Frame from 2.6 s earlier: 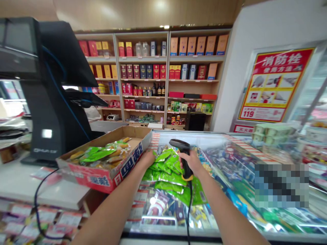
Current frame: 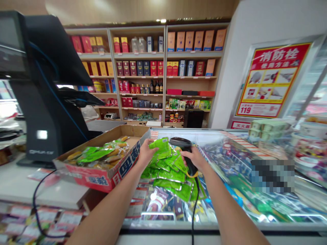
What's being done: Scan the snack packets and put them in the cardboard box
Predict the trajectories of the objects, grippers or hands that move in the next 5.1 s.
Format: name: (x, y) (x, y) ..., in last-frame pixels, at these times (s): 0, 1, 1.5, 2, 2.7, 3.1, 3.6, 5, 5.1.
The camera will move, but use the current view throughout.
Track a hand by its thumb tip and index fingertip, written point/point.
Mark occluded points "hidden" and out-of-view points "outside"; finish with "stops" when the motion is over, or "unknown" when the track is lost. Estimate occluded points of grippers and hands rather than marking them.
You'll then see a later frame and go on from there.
black handheld barcode scanner: (186, 152) (147, 152) (185, 151) (188, 154) (188, 156) (187, 157) (178, 154) (187, 154) (186, 154)
green snack packet: (160, 146) (110, 151) hidden hidden hidden hidden hidden hidden hidden
green snack packet: hidden hidden (164, 153) (161, 149) (161, 147) (161, 147) (154, 137) hidden hidden
left hand: (157, 148)/(153, 143) (108, 141)/(102, 128) (164, 152)/(156, 153) (162, 156)/(157, 151) (158, 145)/(155, 143) (157, 145)/(156, 142) (150, 136)/(148, 134) (161, 161)/(157, 159) (158, 155)/(156, 151)
right hand: (180, 153)/(182, 155) (141, 151)/(141, 152) (180, 149)/(181, 149) (182, 151)/(182, 153) (182, 156)/(183, 157) (181, 156)/(184, 159) (172, 152)/(173, 153) (181, 151)/(182, 153) (180, 152)/(182, 154)

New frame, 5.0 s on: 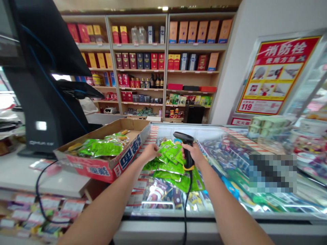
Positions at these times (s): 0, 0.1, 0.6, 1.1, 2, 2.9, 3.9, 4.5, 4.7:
black handheld barcode scanner: (187, 148) (186, 148) (184, 151) (183, 151) (150, 145) (186, 150) (185, 152) (169, 145) (154, 141)
green snack packet: (162, 155) (161, 152) (158, 144) (159, 145) (112, 146) hidden hidden hidden hidden
green snack packet: hidden hidden hidden hidden hidden (161, 151) (160, 143) (148, 130) (124, 126)
left hand: (161, 154)/(157, 152) (158, 148)/(156, 145) (149, 139)/(151, 139) (150, 139)/(152, 139) (101, 129)/(102, 119) (158, 154)/(152, 151) (155, 140)/(155, 139) (143, 129)/(142, 128) (120, 126)/(118, 125)
right hand: (181, 145)/(182, 147) (181, 145)/(182, 147) (177, 150)/(179, 151) (178, 151)/(179, 153) (144, 144)/(145, 145) (180, 148)/(182, 150) (180, 151)/(182, 153) (163, 144)/(164, 146) (148, 140)/(149, 141)

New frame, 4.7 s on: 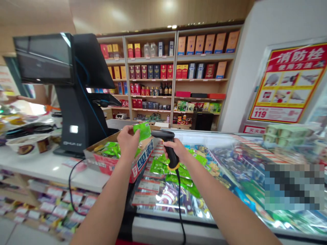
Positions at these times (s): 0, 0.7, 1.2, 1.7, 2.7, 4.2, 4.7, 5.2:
black handheld barcode scanner: (169, 146) (192, 150) (197, 155) (196, 157) (190, 156) (195, 156) (194, 157) (193, 158)
green snack packet: hidden hidden (170, 153) (168, 150) (168, 143) hidden hidden hidden
green snack packet: hidden hidden hidden hidden hidden (164, 161) (169, 150) (170, 153)
left hand: (139, 131)/(137, 130) (169, 148)/(166, 147) (167, 158)/(164, 148) (166, 147)/(161, 143) (165, 142)/(161, 139) (159, 163)/(159, 157) (162, 144)/(163, 146) (165, 147)/(166, 148)
right hand: (163, 144)/(163, 145) (187, 148)/(187, 149) (191, 152)/(193, 157) (189, 156)/(190, 157) (185, 156)/(186, 157) (189, 153)/(190, 154) (189, 155)/(188, 155) (187, 158)/(187, 160)

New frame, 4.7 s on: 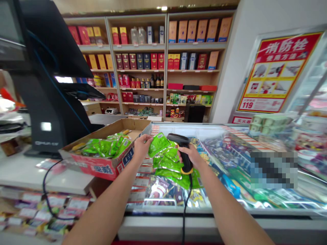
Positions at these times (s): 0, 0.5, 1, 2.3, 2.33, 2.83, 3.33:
green snack packet: hidden hidden hidden (165, 162) (165, 162) (157, 151) (158, 149)
left hand: (151, 139)/(152, 140) (154, 141)/(155, 143) (154, 141)/(155, 143) (164, 159)/(158, 156) (163, 160)/(159, 154) (147, 143)/(148, 144) (149, 140)/(149, 142)

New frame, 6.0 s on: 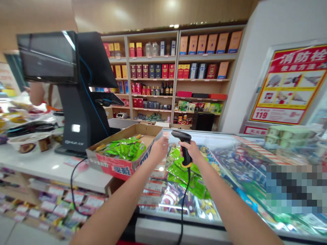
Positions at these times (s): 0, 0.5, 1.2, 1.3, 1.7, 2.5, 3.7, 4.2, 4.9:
black handheld barcode scanner: (184, 146) (193, 152) (193, 153) (193, 153) (193, 154) (184, 148) (198, 153) (199, 153) (196, 155)
green snack packet: hidden (177, 153) (171, 147) (169, 146) (170, 146) (164, 131) hidden hidden hidden
green snack packet: hidden hidden hidden hidden hidden hidden hidden (181, 151) (173, 146)
left hand: (167, 145)/(167, 142) (177, 157)/(170, 154) (170, 149)/(167, 147) (167, 147)/(165, 145) (167, 147)/(165, 146) (160, 133)/(158, 132) (180, 150)/(175, 149) (179, 144)/(174, 144) (170, 146)/(167, 145)
right hand: (179, 144)/(180, 146) (188, 149)/(190, 154) (188, 150)/(189, 155) (188, 151)/(189, 155) (188, 153)/(189, 156) (179, 145)/(180, 148) (193, 150)/(195, 154) (193, 150)/(194, 154) (191, 154)/(193, 158)

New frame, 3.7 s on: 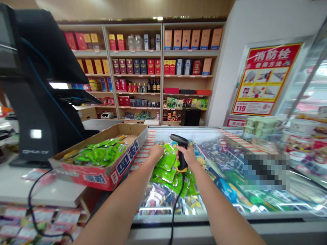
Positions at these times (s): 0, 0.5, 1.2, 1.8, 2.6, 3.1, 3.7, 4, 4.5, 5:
black handheld barcode scanner: (181, 150) (182, 150) (180, 152) (180, 153) (148, 144) (167, 148) (184, 151) (182, 154) (181, 156) (181, 157)
green snack packet: hidden (167, 149) (157, 145) (159, 146) (118, 131) hidden hidden hidden hidden hidden
green snack packet: hidden hidden hidden hidden hidden hidden (164, 153) (159, 148) (158, 151) (157, 151)
left hand: (166, 148)/(161, 148) (164, 141)/(160, 142) (154, 145)/(152, 144) (155, 145)/(153, 145) (110, 129)/(103, 121) (145, 142)/(145, 142) (163, 156)/(157, 151) (158, 152)/(154, 146) (154, 148)/(151, 148) (154, 148)/(150, 148)
right hand: (176, 147)/(178, 151) (176, 147)/(178, 151) (174, 152)/(177, 155) (174, 153)/(176, 156) (141, 142)/(143, 146) (161, 146)/(162, 148) (178, 149)/(180, 152) (176, 153)/(178, 155) (175, 156)/(178, 158) (175, 156)/(178, 159)

